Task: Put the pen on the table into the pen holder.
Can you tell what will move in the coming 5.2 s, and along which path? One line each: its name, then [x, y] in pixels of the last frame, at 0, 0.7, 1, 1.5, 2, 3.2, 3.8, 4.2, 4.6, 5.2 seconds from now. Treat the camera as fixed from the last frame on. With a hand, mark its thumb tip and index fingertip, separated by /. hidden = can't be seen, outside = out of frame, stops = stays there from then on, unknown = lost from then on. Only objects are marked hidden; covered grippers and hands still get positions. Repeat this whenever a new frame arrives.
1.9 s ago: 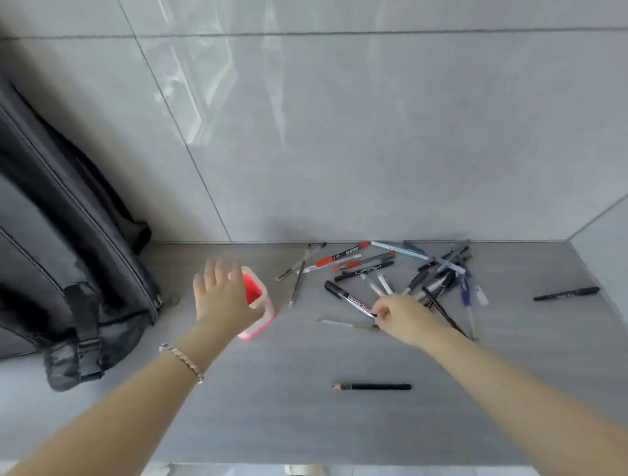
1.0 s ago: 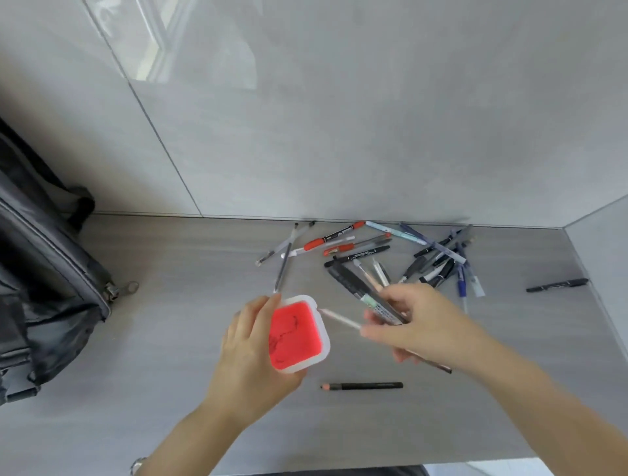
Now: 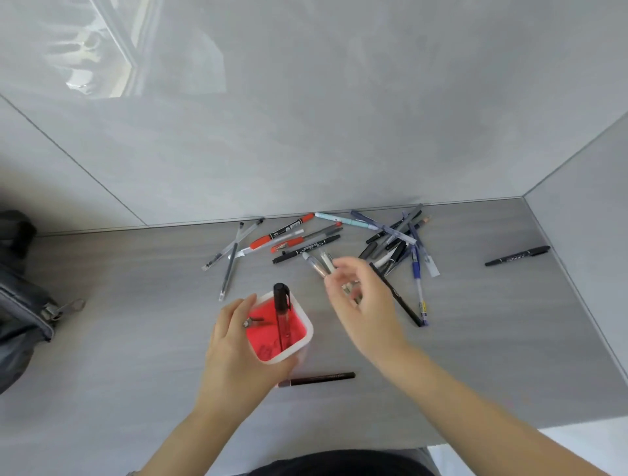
white and pink pen holder: [280, 327] [258, 328] [306, 323] [309, 319] [299, 307] [309, 331] [397, 319] [425, 321] [422, 306] [397, 296]
thick black marker: [283, 314] [258, 311] [313, 305] [319, 293] [312, 290] [322, 303] [425, 305] [458, 307] [452, 294] [422, 283]
thin clear pen: [257, 322] [234, 325] [291, 317] [290, 337] [276, 318] hidden hidden hidden hidden hidden
white and peach pens: [329, 270] [362, 261] [360, 267] [333, 316] [321, 319] [317, 326] [414, 324] [447, 327] [437, 323] [409, 315]
pair of clear grey gel pens: [234, 251] [234, 251] [234, 251] [234, 251] [236, 247] hidden [396, 294] [434, 298] [432, 285] [406, 277]
black pencil with clear cap: [317, 379] [317, 379] [317, 379] [317, 379] [317, 379] [317, 379] [311, 379] [306, 328] [322, 261] [292, 246]
black-capped gel pen: [350, 267] [350, 267] [350, 267] [350, 267] [350, 267] [350, 267] [350, 267] [350, 267] [350, 267] [328, 235]
left hand: [304, 360]/[258, 292] [280, 354]/[236, 294] [334, 356]/[293, 282] [319, 360]/[294, 269] [231, 266]/[214, 239] [291, 299]/[305, 290] [289, 382]/[285, 362] [303, 323]/[297, 328] [344, 247]/[339, 245] [324, 244]/[322, 245]
right hand: [321, 280]/[324, 262] [345, 260]/[339, 261] [322, 273]/[325, 276] [313, 376]/[324, 274] [297, 344]/[303, 289] [301, 359]/[310, 302] [380, 362]/[413, 297] [418, 367]/[441, 298] [412, 355]/[436, 292] [388, 340]/[414, 279]

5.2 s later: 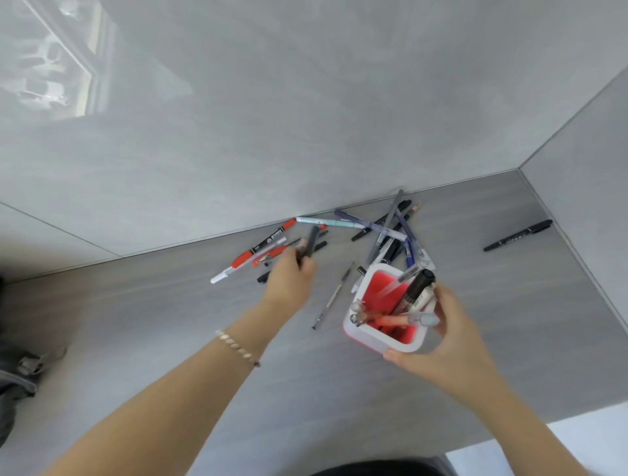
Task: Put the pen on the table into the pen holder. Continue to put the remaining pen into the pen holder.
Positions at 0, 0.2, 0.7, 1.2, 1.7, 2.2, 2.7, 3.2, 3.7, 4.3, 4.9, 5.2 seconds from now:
white and pink pen holder: [388, 310] [357, 329] [317, 355] [324, 358] [327, 355] [327, 354] [339, 367] [317, 339] [334, 313] [322, 356] [341, 389] [305, 395]
thick black marker: [413, 292] [379, 308] [335, 335] [343, 346] [348, 343] [345, 343] [347, 340] [338, 326] [357, 301] [342, 342] [352, 352] [324, 350]
white and peach pens: [406, 319] [376, 336] [332, 370] [343, 376] [346, 374] [344, 373] hidden hidden hidden hidden hidden hidden
pair of clear grey gel pens: [396, 284] [356, 308] hidden hidden hidden hidden hidden hidden hidden hidden hidden hidden
black pencil with clear cap: [265, 273] [235, 274] hidden hidden hidden hidden hidden [294, 326] [314, 296] [302, 345] [286, 364] [276, 375]
black-capped gel pen: [308, 246] [229, 245] [294, 345] [321, 336] [329, 330] [326, 330] hidden hidden hidden hidden hidden hidden
slim black twin-tip marker: [291, 261] [291, 261] [291, 261] [291, 261] [300, 262] [261, 323] hidden hidden hidden hidden hidden hidden
red marker and white pen: [257, 249] [257, 249] [257, 249] [257, 249] [257, 249] [257, 249] [257, 249] [257, 249] [264, 245] [217, 347] [323, 380] [312, 386]
left hand: [307, 255]/[305, 255] [234, 243]/[241, 240] [296, 346]/[301, 324] [294, 282]/[302, 260] [278, 278]/[276, 264] [244, 322]/[263, 325] [319, 337]/[319, 330] [247, 286]/[253, 270] [237, 266]/[232, 263] [206, 359]/[213, 365] [348, 397]/[345, 332] [320, 458]/[302, 329]
right hand: [383, 359]/[404, 289] [354, 378]/[373, 305] [317, 396]/[320, 327] [324, 399]/[333, 333] [326, 395]/[336, 326] [326, 395]/[335, 328] [325, 399]/[333, 331] [319, 388]/[329, 310] [330, 368]/[345, 286] [325, 407]/[326, 333] [322, 436]/[329, 353] [301, 450]/[302, 345]

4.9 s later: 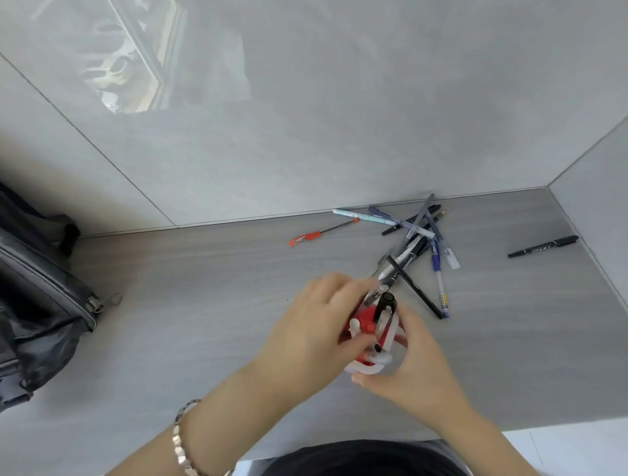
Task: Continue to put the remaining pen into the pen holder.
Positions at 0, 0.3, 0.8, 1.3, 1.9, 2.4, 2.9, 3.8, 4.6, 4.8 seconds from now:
white and pink pen holder: [372, 339] [342, 334] [327, 313] [333, 306] [331, 315] [329, 316] [328, 319] [330, 316] [326, 317] [329, 311]
thick black marker: [384, 308] [362, 300] [332, 278] [339, 276] [334, 287] [333, 289] [327, 291] [329, 291] [329, 286] [340, 279]
red marker and white pen: [358, 326] [347, 331] [331, 305] [338, 303] [335, 323] [339, 323] [333, 325] [334, 327] [335, 321] [340, 322]
black pen with gold lettering: [414, 287] [414, 287] [414, 273] [461, 253] [390, 258] [395, 270] [347, 300] [344, 295] [345, 283] [356, 280]
blue-capped gel pen: [440, 277] [440, 277] [438, 263] [449, 262] [352, 295] [366, 307] [372, 298] [438, 286] [341, 285] [352, 302]
black marker pen: [402, 261] [402, 261] [402, 261] [402, 261] [402, 261] [402, 261] [402, 261] [402, 267] [342, 259] [345, 285]
left hand: [381, 336]/[383, 281] [352, 386]/[343, 281] [338, 346]/[320, 286] [345, 337]/[324, 281] [340, 345]/[322, 295] [342, 345]/[319, 295] [339, 345]/[317, 296] [339, 346]/[312, 287] [347, 346]/[323, 288] [349, 346]/[329, 284]
right hand: [351, 379]/[364, 305] [334, 380]/[342, 293] [424, 286]/[423, 278] [441, 267]/[443, 271] [395, 274]/[388, 243] [395, 265]/[406, 241] [369, 297]/[363, 299] [420, 236]/[424, 251] [352, 262]/[345, 240] [357, 287]/[352, 267]

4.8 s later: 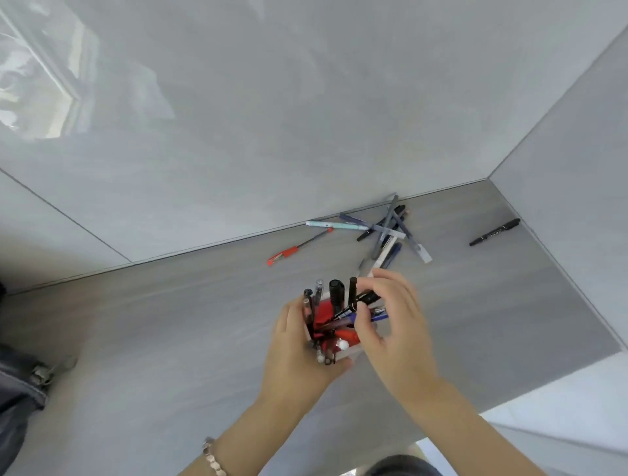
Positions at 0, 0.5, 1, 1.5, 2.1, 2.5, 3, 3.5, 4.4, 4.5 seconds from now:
white and pink pen holder: [332, 329] [421, 286] [441, 276] [425, 288] [369, 320] [335, 318] [283, 289] [285, 286] [297, 296] [293, 299]
red marker and white pen: [344, 339] [432, 293] [454, 282] [437, 291] hidden hidden hidden hidden hidden hidden
black pen with gold lettering: [352, 292] [432, 265] [449, 254] [431, 264] hidden hidden hidden hidden hidden hidden
blue-capped gel pen: [361, 318] [432, 283] [450, 272] [432, 281] [377, 287] [340, 291] [294, 295] [295, 296] hidden hidden
slim black twin-tip marker: [495, 232] [495, 232] [490, 231] [441, 229] [402, 267] hidden hidden hidden hidden hidden
purple pen with frosted cap: [412, 238] [412, 238] [412, 238] [421, 236] [394, 260] [337, 313] [282, 290] [285, 290] hidden hidden
red gel pen: [300, 246] [300, 246] [300, 246] [300, 246] [300, 246] [300, 246] [298, 247] [377, 228] [302, 248] [281, 267]
light blue pen: [337, 225] [337, 225] [337, 225] [337, 225] [337, 225] [337, 225] [337, 225] [331, 226] [300, 271] hidden
left hand: [357, 360]/[327, 302] [452, 312]/[417, 264] [466, 295]/[438, 253] [452, 307]/[416, 262] [392, 347]/[357, 286] [363, 342]/[333, 288] [318, 301]/[284, 278] [301, 312]/[284, 275] [280, 262]/[291, 250] [276, 265]/[287, 248]
right hand: [361, 301]/[353, 282] [483, 237]/[469, 228] [486, 220]/[486, 203] [428, 249]/[421, 237] [383, 258]/[388, 236] [343, 308]/[328, 286] [311, 250]/[287, 239] [360, 224]/[355, 222] [291, 261]/[313, 268] [273, 274]/[282, 277]

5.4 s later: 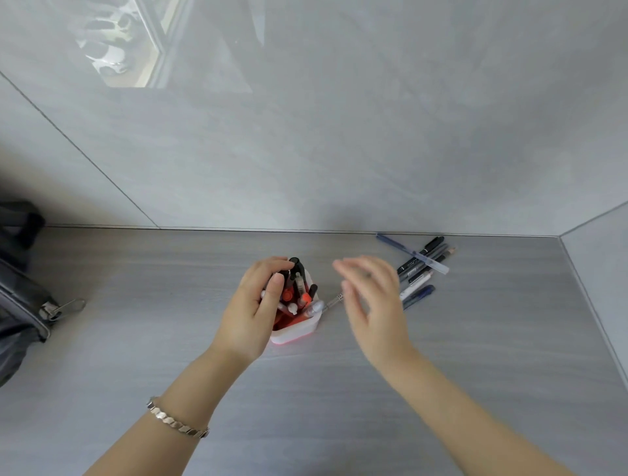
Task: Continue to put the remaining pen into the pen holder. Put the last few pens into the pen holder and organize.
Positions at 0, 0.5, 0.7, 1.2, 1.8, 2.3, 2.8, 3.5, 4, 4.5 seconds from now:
blue-capped gel pen: hidden hidden hidden [280, 300] [275, 312] stops
clear ballpoint pen: [339, 298] [407, 259] [427, 248] [442, 257] [305, 302] [346, 284] [304, 298] hidden hidden hidden
purple pen with frosted cap: [412, 253] [412, 253] [409, 251] [411, 280] hidden hidden hidden hidden hidden hidden
white click pen: [412, 288] [412, 288] [412, 288] [412, 288] [412, 288] [412, 288] [412, 288] [409, 313] [401, 276] [304, 298]
dark blue click pen: [414, 298] [414, 298] [414, 298] [414, 298] [414, 298] [414, 298] [414, 298] [405, 334] [394, 297] [333, 304]
left hand: [279, 274]/[300, 265] [281, 272]/[300, 258] [281, 273]/[300, 259] [311, 310]/[288, 249] [293, 333]/[271, 259] [292, 333]/[274, 263] stops
right hand: [347, 280]/[334, 262] [360, 276]/[352, 261] [432, 256]/[431, 250] [415, 269]/[415, 277] [298, 302]/[294, 289] [352, 278]/[349, 262] [306, 327]/[296, 304] [403, 307]/[412, 311] [386, 269]/[405, 249] [306, 299]/[311, 267]

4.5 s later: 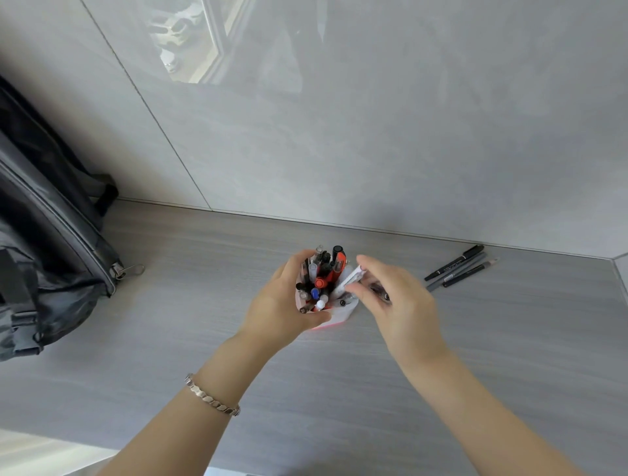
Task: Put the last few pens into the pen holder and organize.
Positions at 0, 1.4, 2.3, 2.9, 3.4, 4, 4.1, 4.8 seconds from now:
white and pink pen holder: [329, 297] [357, 295] stops
blue-capped gel pen: [315, 292] hidden hidden hidden hidden hidden hidden [313, 274]
dark blue click pen: [376, 289] [429, 275] [361, 290] [361, 290] hidden hidden hidden hidden
grey gel pen: [456, 271] hidden [445, 279] [449, 304] [364, 277] hidden hidden hidden
black pencil with clear cap: [468, 273] hidden [459, 277] [455, 297] [380, 279] [456, 301] [470, 310] [348, 285]
slim black twin-tip marker: [453, 263] [453, 263] [453, 263] [449, 288] stops
left hand: [330, 315]/[317, 250] [338, 276]/[331, 283] [354, 290]/[354, 265] [347, 288]/[349, 270] [349, 271]/[350, 251] [357, 295]/[368, 285] [350, 291]/[359, 292] [331, 287]/[335, 245]
right hand: [350, 281]/[357, 253] [430, 274]/[459, 245] [463, 259]/[494, 265] [444, 290]/[454, 290] [355, 282]/[359, 279] [431, 290]/[444, 283] [462, 294]/[452, 283] [344, 291]/[346, 272]

